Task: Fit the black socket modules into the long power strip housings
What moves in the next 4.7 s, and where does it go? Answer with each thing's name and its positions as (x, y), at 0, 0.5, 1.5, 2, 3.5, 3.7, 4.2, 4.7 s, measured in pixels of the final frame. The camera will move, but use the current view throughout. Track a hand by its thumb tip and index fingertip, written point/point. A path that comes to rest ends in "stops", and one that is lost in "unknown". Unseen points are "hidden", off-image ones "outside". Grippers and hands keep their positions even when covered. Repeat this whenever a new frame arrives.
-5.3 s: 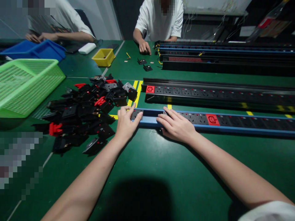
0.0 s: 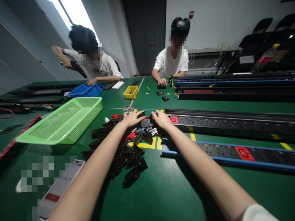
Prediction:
left hand: (145, 116)/(144, 112) (123, 116)/(119, 114) (164, 142)/(162, 138) (161, 140)/(161, 135) (170, 142)/(168, 133) (170, 142)/(169, 133) (168, 141)/(168, 132) (164, 139)/(164, 130)
right hand: (151, 112)/(153, 117) (148, 118)/(148, 118) (180, 147)/(185, 142) (183, 146)/(185, 142) (186, 146)/(184, 140) stops

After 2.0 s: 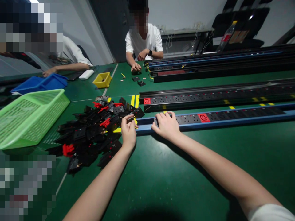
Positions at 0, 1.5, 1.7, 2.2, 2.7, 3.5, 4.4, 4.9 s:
black socket module: (139, 113) (139, 113) (139, 113) (138, 112) (134, 112) (130, 112) (129, 114) (128, 116)
left hand: (134, 121)/(133, 116) (142, 121)/(141, 114) (142, 121)/(141, 114) (141, 121)/(141, 113) (136, 119)/(136, 111) (132, 117)/(131, 111) (134, 117)/(126, 112) (131, 119)/(124, 113)

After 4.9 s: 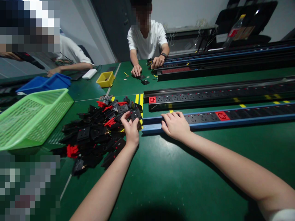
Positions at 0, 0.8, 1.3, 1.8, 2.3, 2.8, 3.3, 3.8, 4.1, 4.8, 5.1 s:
black socket module: (136, 115) (137, 123) (138, 124) (138, 124) (139, 124) (140, 124) (145, 123) (147, 124) (158, 122) (164, 122) (165, 123)
left hand: (136, 118)/(130, 113) (131, 120)/(136, 117) (132, 120)/(136, 116) (135, 121)/(135, 117) (135, 120)/(137, 117) (140, 121)/(140, 116) (147, 122)/(143, 116) (149, 122)/(144, 115) (153, 126)/(152, 124) (152, 125)/(154, 126) (144, 119)/(147, 122)
right hand: (162, 122)/(162, 116) (162, 122)/(162, 116) (162, 122)/(162, 116) (162, 122)/(162, 116) (162, 123)/(162, 115) (165, 132)/(161, 115) (166, 133)/(161, 114) (166, 132)/(160, 114) (166, 132)/(160, 113) (167, 133)/(156, 115) (166, 133)/(156, 118)

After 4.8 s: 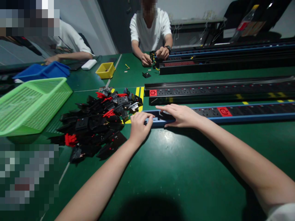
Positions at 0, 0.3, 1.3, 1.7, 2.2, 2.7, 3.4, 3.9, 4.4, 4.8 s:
left hand: (152, 117)/(154, 118) (143, 111)/(147, 114) (143, 111)/(146, 113) (143, 111)/(146, 114) (143, 112)/(146, 113) (139, 112)/(134, 103) (138, 112)/(135, 108) (135, 111)/(134, 110) (134, 109)/(131, 112) (137, 111)/(129, 106)
right hand: (166, 126)/(157, 107) (166, 126)/(156, 110) (166, 126)/(163, 120) (166, 125)/(173, 121) (166, 125)/(171, 122) stops

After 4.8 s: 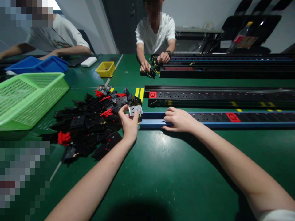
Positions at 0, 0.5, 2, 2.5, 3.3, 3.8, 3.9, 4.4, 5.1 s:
black socket module: (135, 110) (134, 112) (136, 117) (140, 117) (144, 117) (144, 118) (146, 117) (161, 117) (166, 119)
left hand: (136, 112)/(128, 107) (137, 112)/(130, 111) (134, 113)/(136, 111) (136, 113)/(139, 109) (145, 116)/(142, 109) (146, 116)/(142, 109) (148, 116)/(142, 109) (156, 122)/(155, 121) (155, 122)/(158, 119)
right hand: (164, 128)/(168, 124) (164, 128)/(168, 124) (164, 127)/(169, 124) (164, 127)/(169, 124) (164, 127)/(169, 124) (164, 127)/(162, 114) (164, 128)/(161, 112) (165, 127)/(160, 110) (165, 126)/(160, 113)

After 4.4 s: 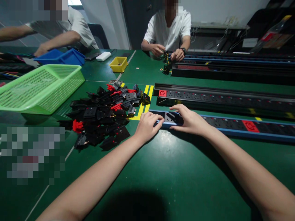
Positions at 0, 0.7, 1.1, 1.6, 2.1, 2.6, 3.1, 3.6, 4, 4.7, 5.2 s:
black socket module: (170, 117) (175, 119) (175, 119) (175, 120) (178, 121) hidden hidden hidden hidden hidden hidden
left hand: (163, 121)/(163, 121) (163, 121)/(166, 119) (161, 119)/(164, 119) (161, 119)/(164, 119) (161, 119)/(164, 119) (161, 118)/(163, 119) (150, 110)/(153, 111) (148, 110)/(152, 112) (149, 110)/(153, 114) (145, 109)/(148, 109) (145, 109)/(147, 109)
right hand: (172, 128)/(169, 109) (173, 127)/(169, 112) (173, 128)/(170, 114) (173, 128)/(168, 120) (172, 127)/(176, 122) (171, 127)/(179, 124) stops

